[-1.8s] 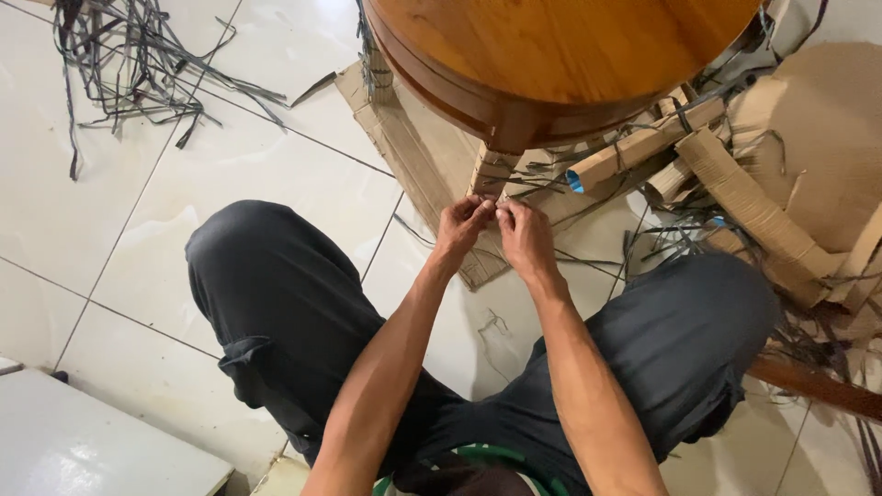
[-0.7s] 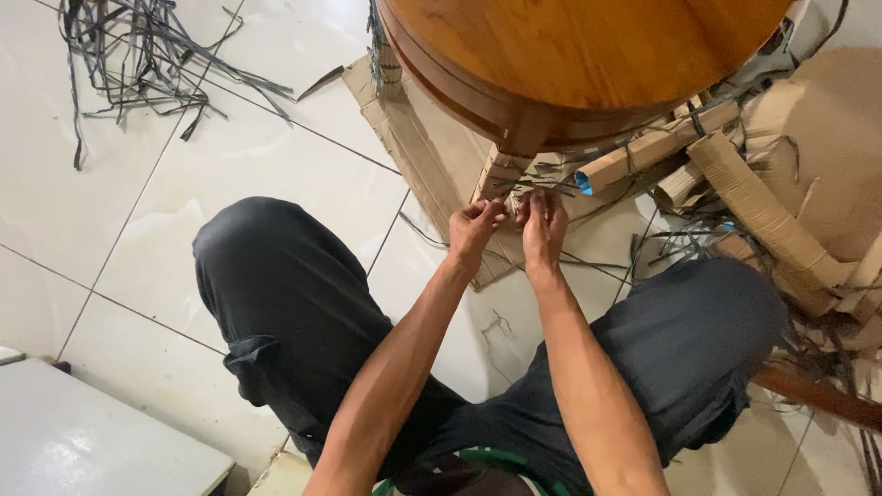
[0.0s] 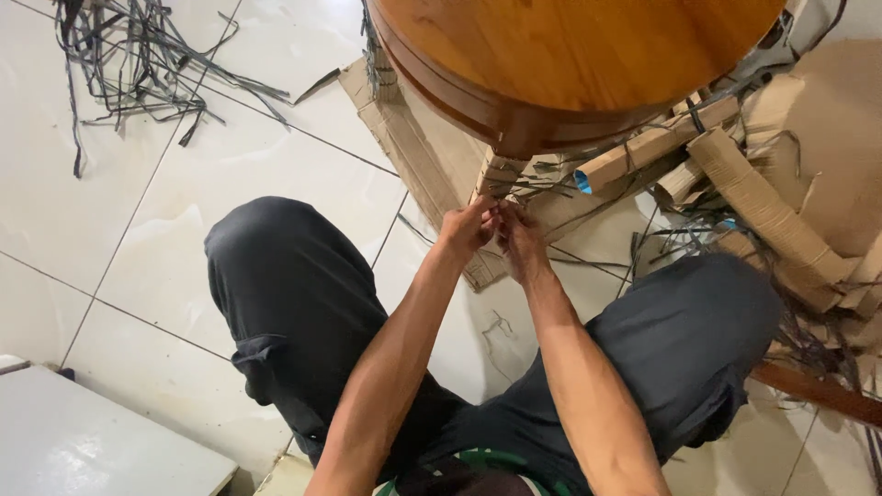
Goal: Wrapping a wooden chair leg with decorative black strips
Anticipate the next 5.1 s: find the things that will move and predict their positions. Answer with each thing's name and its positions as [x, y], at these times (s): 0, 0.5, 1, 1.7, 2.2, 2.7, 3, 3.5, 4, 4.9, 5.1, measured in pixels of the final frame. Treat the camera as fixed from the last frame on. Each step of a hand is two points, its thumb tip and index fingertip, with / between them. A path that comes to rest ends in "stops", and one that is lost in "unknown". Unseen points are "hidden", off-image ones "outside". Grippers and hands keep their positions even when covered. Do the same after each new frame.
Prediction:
right hand: [500, 201]/[498, 207] [502, 196]/[502, 211] [504, 201]/[513, 202] [516, 194]/[514, 191] [506, 195]/[508, 203] [500, 204]/[498, 206] [497, 205]/[493, 210] [518, 190]/[517, 193] [518, 187]/[515, 189] stops

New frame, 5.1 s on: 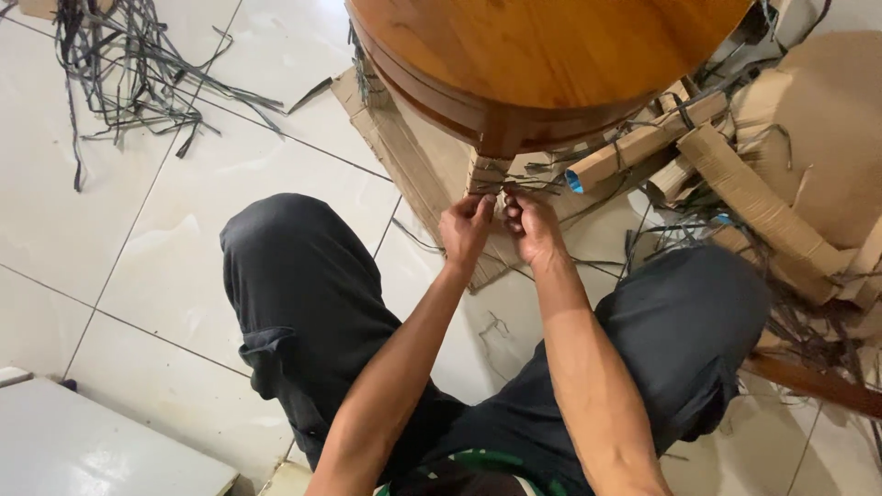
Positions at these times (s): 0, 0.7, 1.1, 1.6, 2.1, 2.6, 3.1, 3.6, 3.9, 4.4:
right hand: [513, 191]/[508, 190] [502, 194]/[511, 183] [494, 195]/[508, 192] [497, 203]/[504, 204] [498, 214]/[493, 218] stops

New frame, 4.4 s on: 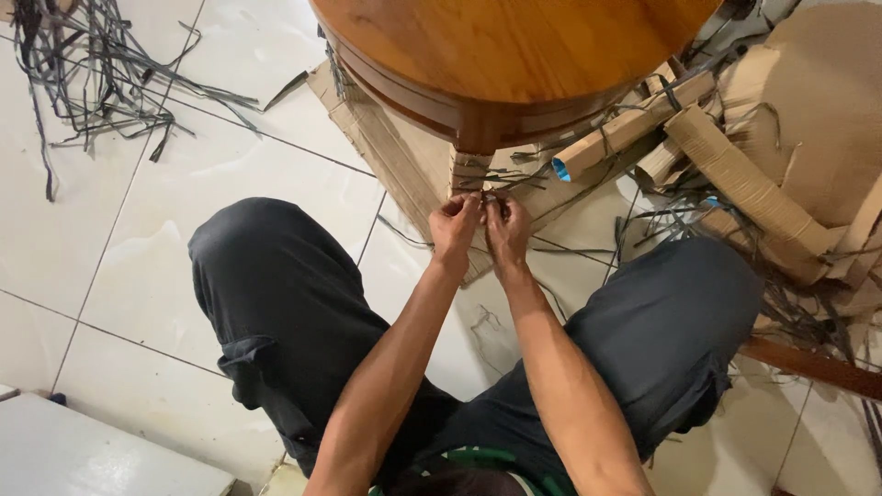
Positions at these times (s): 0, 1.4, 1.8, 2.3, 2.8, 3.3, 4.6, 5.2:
left hand: [478, 195]/[478, 199] [478, 203]/[477, 203] [483, 207]/[482, 205] [476, 205]/[474, 202] [473, 214]/[472, 212] [470, 208]/[471, 209] [474, 200]/[472, 194] [474, 195]/[473, 195]
right hand: [489, 200]/[484, 209] [485, 200]/[499, 196] [498, 204]/[506, 210] [498, 201]/[498, 212] [499, 204]/[500, 206] [501, 200]/[508, 200] [487, 197]/[493, 200] [484, 200]/[484, 210]

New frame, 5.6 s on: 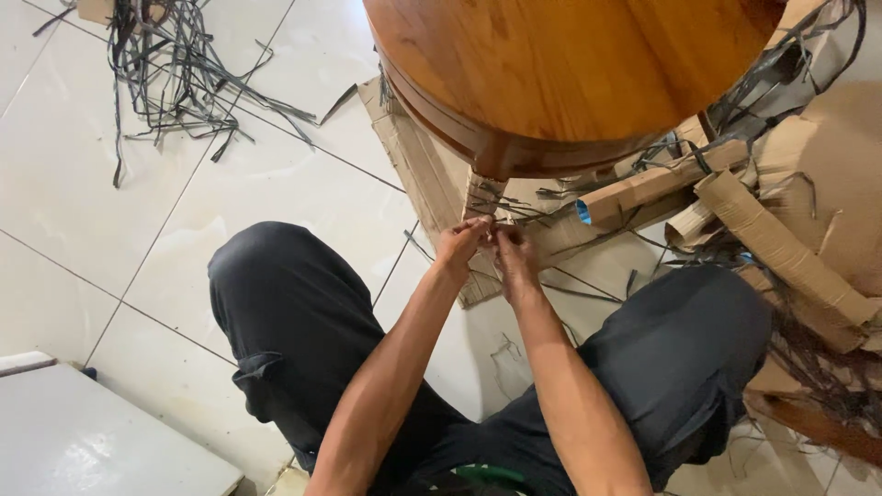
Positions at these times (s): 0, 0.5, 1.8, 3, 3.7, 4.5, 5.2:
black plastic tie strip: [492, 225] [492, 223] [494, 225] [472, 272] [491, 280] [482, 270] [449, 266]
left hand: [492, 219]/[491, 219] [490, 221]/[484, 219] [490, 234]/[481, 230] [455, 261]/[453, 258] [461, 273]/[449, 269] [447, 270]/[454, 273] [405, 324]/[375, 286]
right hand: [493, 229]/[496, 233] [497, 225]/[492, 233] [506, 225]/[510, 235] [496, 278]/[495, 282] [505, 287]/[520, 272] [476, 288]/[473, 282] [506, 303]/[502, 297]

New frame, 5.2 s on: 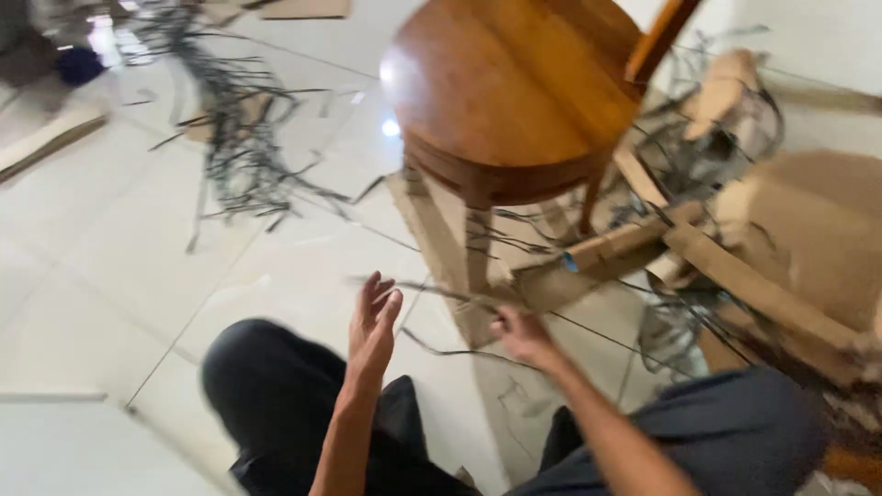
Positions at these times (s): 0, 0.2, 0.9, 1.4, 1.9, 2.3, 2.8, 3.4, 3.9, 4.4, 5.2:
black plastic tie strip: [448, 292] [504, 261] [593, 263] [552, 260] [452, 278] [445, 279] [433, 291] [434, 287] [419, 271] [419, 263] [401, 262]
left hand: [397, 296]/[379, 277] [295, 365]/[265, 346] [283, 322]/[287, 341] [360, 281]/[349, 283] [445, 294]/[443, 282] [438, 278]/[429, 287] [420, 266]/[417, 278] [420, 272]/[421, 272] [393, 251]/[391, 249] [379, 238]/[378, 236] [349, 240]/[347, 236]
right hand: [497, 325]/[495, 322] [556, 287]/[559, 288] [616, 262]/[620, 258] [572, 283]/[567, 272] [457, 282]/[458, 282] [447, 284]/[444, 288] [434, 289]/[427, 311] [444, 287]/[457, 303] [440, 275]/[460, 295] [451, 279]/[461, 294] [445, 275]/[456, 288]

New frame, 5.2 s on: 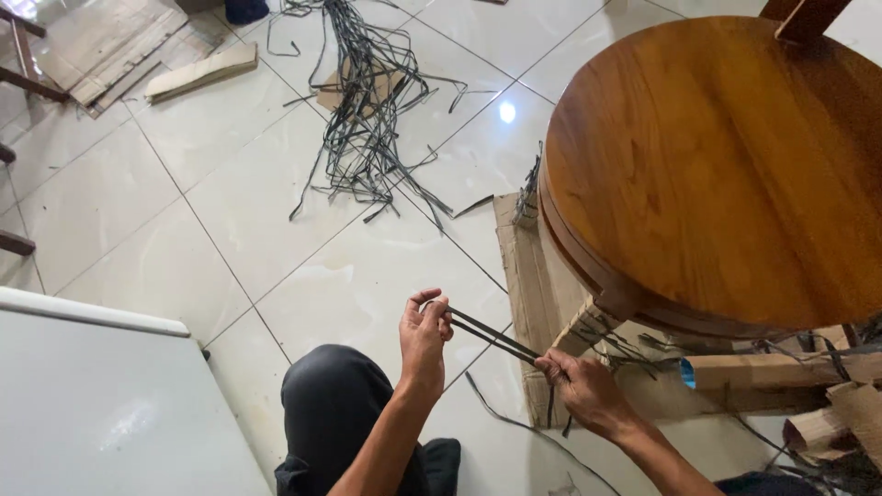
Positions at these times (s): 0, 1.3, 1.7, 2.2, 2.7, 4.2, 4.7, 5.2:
black plastic tie strip: [493, 338] [513, 339] [515, 344] [522, 341] [531, 344] [825, 390] hidden hidden
left hand: [442, 301]/[440, 292] [472, 312]/[463, 295] [467, 309]/[463, 301] [473, 317]/[462, 299] [485, 335]/[478, 314] unknown
right hand: [540, 365]/[549, 382] [553, 363]/[565, 379] [557, 365]/[572, 382] [562, 366]/[575, 383] [580, 359]/[589, 376] [840, 404]/[842, 402] outside [741, 366]/[736, 368]

